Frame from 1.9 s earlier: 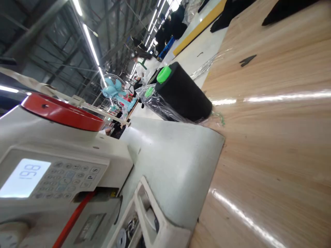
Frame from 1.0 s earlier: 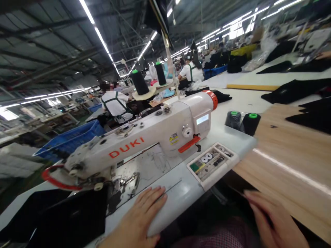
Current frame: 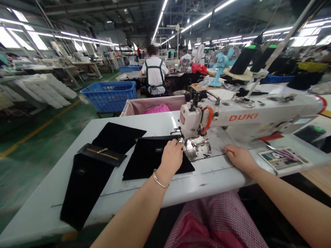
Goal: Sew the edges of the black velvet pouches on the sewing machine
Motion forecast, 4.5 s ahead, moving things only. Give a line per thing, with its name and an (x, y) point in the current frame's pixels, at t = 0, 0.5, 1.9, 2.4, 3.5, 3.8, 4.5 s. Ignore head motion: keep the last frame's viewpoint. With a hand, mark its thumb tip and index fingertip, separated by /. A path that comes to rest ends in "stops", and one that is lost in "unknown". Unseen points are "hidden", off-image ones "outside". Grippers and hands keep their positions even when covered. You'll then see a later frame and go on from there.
black velvet pouch: (153, 158) (153, 158) (153, 158) (156, 155) (166, 167) stops
left hand: (182, 150)/(183, 149) (182, 153)/(184, 151) (179, 148)/(180, 143) (183, 149)/(184, 142) (188, 151)/(190, 150) (188, 151)/(188, 151) (188, 150)/(188, 148)
right hand: (229, 152)/(228, 156) (229, 156)/(231, 159) (224, 153)/(222, 157) (193, 167)/(188, 166) (188, 143)/(191, 144) (189, 145)/(192, 146) (192, 145)/(191, 143)

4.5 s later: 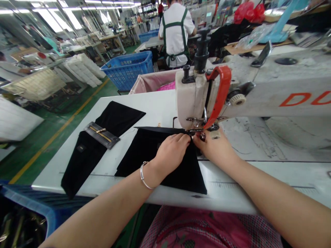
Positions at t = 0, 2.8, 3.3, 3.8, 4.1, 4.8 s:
black velvet pouch: (158, 159) (160, 159) (160, 159) (160, 159) (159, 159) (153, 155)
left hand: (189, 144)/(192, 141) (186, 149)/(193, 145) (185, 150)/(193, 145) (185, 150)/(193, 146) (187, 147)/(190, 147) (185, 148)/(188, 148)

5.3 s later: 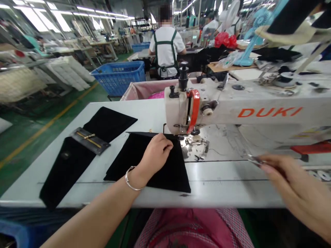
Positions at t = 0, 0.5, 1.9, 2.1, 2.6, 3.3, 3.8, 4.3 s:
black velvet pouch: (150, 163) (151, 163) (153, 160) (152, 160) (152, 162) (153, 152) (154, 152) (156, 151)
pink thread snips: (260, 163) (187, 141) (246, 155) stops
left hand: (170, 146)/(173, 148) (173, 149)/(176, 150) (172, 184)/(186, 173) (176, 189)/(188, 178) (183, 164)/(186, 154) (179, 180)/(185, 175) (182, 183)/(185, 180) (180, 181)/(183, 179)
right hand: (247, 169)/(244, 158) (189, 147)/(184, 143) (193, 196)/(188, 195) (195, 197)/(190, 196) (196, 195)/(188, 193) (193, 186)/(188, 186) (193, 185)/(190, 186) (193, 186)/(187, 184)

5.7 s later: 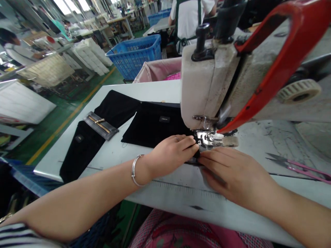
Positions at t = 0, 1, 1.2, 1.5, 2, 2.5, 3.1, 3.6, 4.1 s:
black velvet pouch: (160, 127) (162, 126) (161, 123) (162, 116) (163, 112) (154, 110) (158, 190) (157, 196) (172, 201)
left hand: (193, 155)/(200, 149) (192, 155)/(197, 154) (193, 150)/(197, 150) (191, 138)/(195, 140) (190, 134)/(194, 136) (149, 117)/(160, 115) (180, 150)/(195, 148) (181, 145)/(192, 144) (196, 159)/(195, 159)
right hand: (206, 171)/(198, 164) (209, 168)/(199, 157) (206, 167)/(197, 154) (203, 164)/(197, 148) (205, 162)/(199, 153) (215, 152)/(214, 149) (207, 165)/(199, 161) (203, 168)/(190, 153) (204, 176)/(198, 165)

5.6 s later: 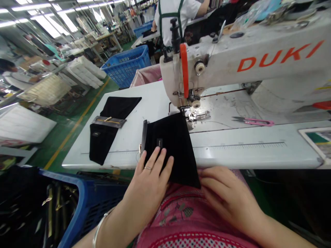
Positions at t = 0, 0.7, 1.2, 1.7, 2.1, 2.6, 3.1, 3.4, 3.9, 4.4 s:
black velvet pouch: (170, 150) (169, 150) (169, 151) (168, 150) (166, 145) (165, 131) (164, 117) (163, 110) (163, 101) (161, 101)
left hand: (168, 179)/(177, 161) (190, 187)/(198, 183) (187, 189)/(196, 184) (189, 187)/(197, 184) (187, 175)/(192, 171) (185, 157)/(189, 158) (183, 137)/(187, 139) (182, 128)/(186, 130) (180, 116)/(183, 118) (180, 115)/(183, 117)
right hand: (204, 186)/(197, 182) (192, 189)/(188, 191) (195, 194)/(191, 195) (207, 189)/(197, 184) (201, 182)/(191, 179) (198, 160)/(189, 158) (196, 144)/(187, 141) (192, 134)/(187, 132) (192, 127)/(188, 123) (193, 127)/(188, 125)

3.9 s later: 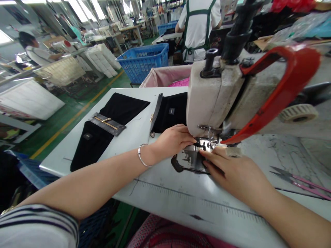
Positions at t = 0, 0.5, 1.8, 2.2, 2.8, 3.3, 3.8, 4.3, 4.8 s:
black velvet pouch: (175, 116) (173, 116) (167, 185) (168, 185) (168, 184) (166, 166) (167, 168) (165, 147) (164, 134)
left hand: (194, 142)/(197, 144) (194, 140)/(197, 143) (186, 159)/(201, 155) (186, 165)/(198, 166) (197, 170)/(198, 169) (213, 231)/(210, 186) (208, 213)/(210, 189) (197, 180)/(202, 168) (196, 159)/(200, 152)
right hand: (208, 162)/(202, 153) (209, 163)/(202, 156) (214, 175)/(207, 177) unknown

